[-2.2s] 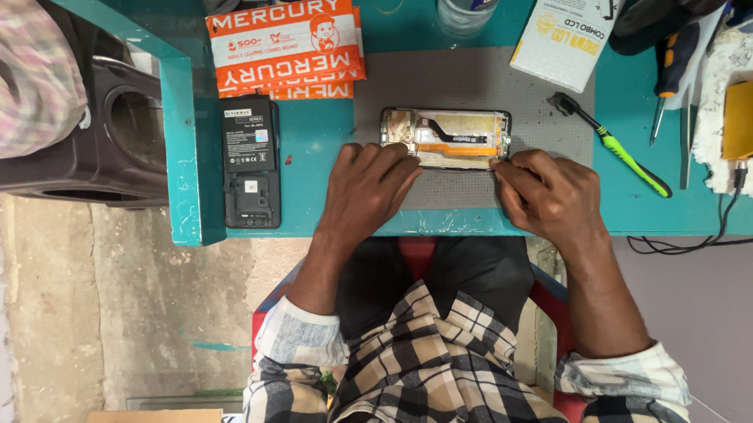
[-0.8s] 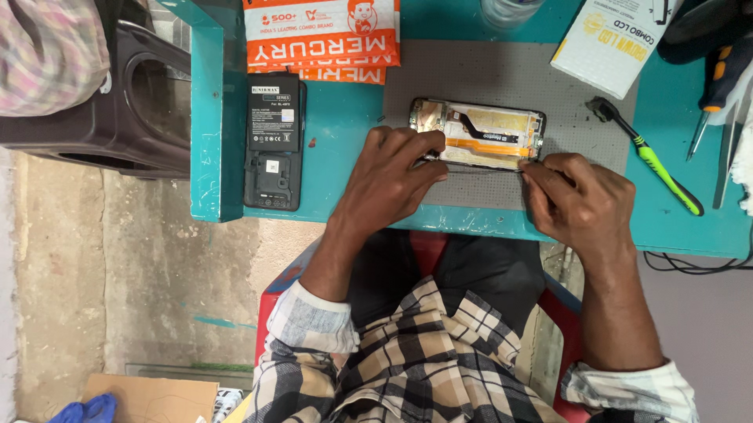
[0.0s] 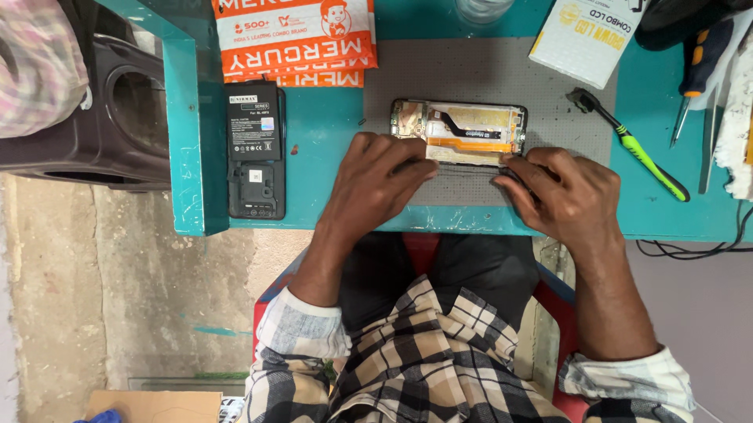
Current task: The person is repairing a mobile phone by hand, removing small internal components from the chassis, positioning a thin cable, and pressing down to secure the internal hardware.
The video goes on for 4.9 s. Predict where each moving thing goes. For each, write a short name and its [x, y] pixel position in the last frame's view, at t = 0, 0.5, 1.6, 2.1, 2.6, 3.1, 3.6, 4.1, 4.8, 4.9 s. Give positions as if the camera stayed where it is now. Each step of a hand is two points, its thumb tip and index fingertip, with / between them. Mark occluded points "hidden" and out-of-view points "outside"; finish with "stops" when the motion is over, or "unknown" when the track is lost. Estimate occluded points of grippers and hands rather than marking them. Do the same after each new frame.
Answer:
thin black antenna cable: [467, 172] [464, 165] [470, 163] [487, 126] stops
left hand: [428, 176]/[432, 167] [426, 169]/[427, 153] [421, 168]/[416, 140] [417, 170]/[400, 106] [423, 175]/[389, 86] [422, 175]/[407, 114] [421, 171]/[406, 129] [416, 168]/[407, 122] [416, 171]/[401, 97] [416, 172]/[402, 98]
right hand: [497, 179]/[509, 163] [506, 173]/[512, 174] [519, 171]/[524, 172] [533, 160]/[542, 155] stops

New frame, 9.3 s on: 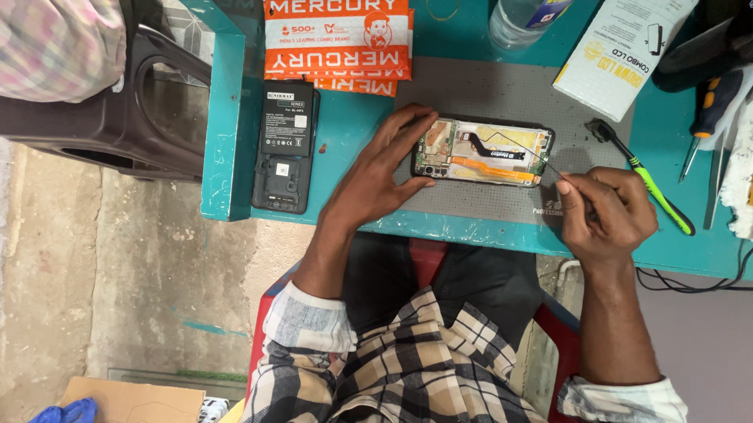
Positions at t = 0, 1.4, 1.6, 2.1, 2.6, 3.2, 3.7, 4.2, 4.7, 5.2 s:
thin black antenna cable: [519, 145] [480, 199] [494, 194] [524, 180] [533, 182] [493, 189] [484, 198] [485, 214] [484, 209] [484, 201]
left hand: [433, 190]/[437, 114] [433, 193]/[438, 115] [432, 191]/[436, 114] [433, 190]/[438, 115] [438, 193]/[440, 119] [441, 206]/[453, 178] [443, 194]/[450, 183] [444, 220]/[452, 197] [438, 213]/[447, 206] [438, 197]/[448, 192]
right hand: [560, 182]/[569, 178] [525, 204]/[525, 206] [537, 199]/[545, 199] [561, 179]/[571, 176] [568, 184]/[576, 183] [539, 194]/[544, 192] [530, 196]/[531, 195] [529, 203]/[535, 205] [525, 203]/[525, 201] [528, 201]/[527, 196]

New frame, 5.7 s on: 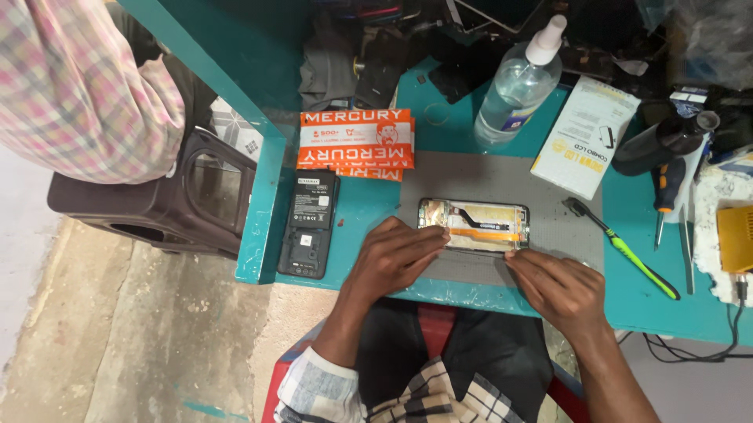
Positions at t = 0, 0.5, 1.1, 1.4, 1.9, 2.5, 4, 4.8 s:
right hand: [516, 264]/[514, 256] [516, 258]/[512, 248] [511, 255]/[517, 242] [510, 258]/[524, 236] [510, 259]/[518, 248] stops

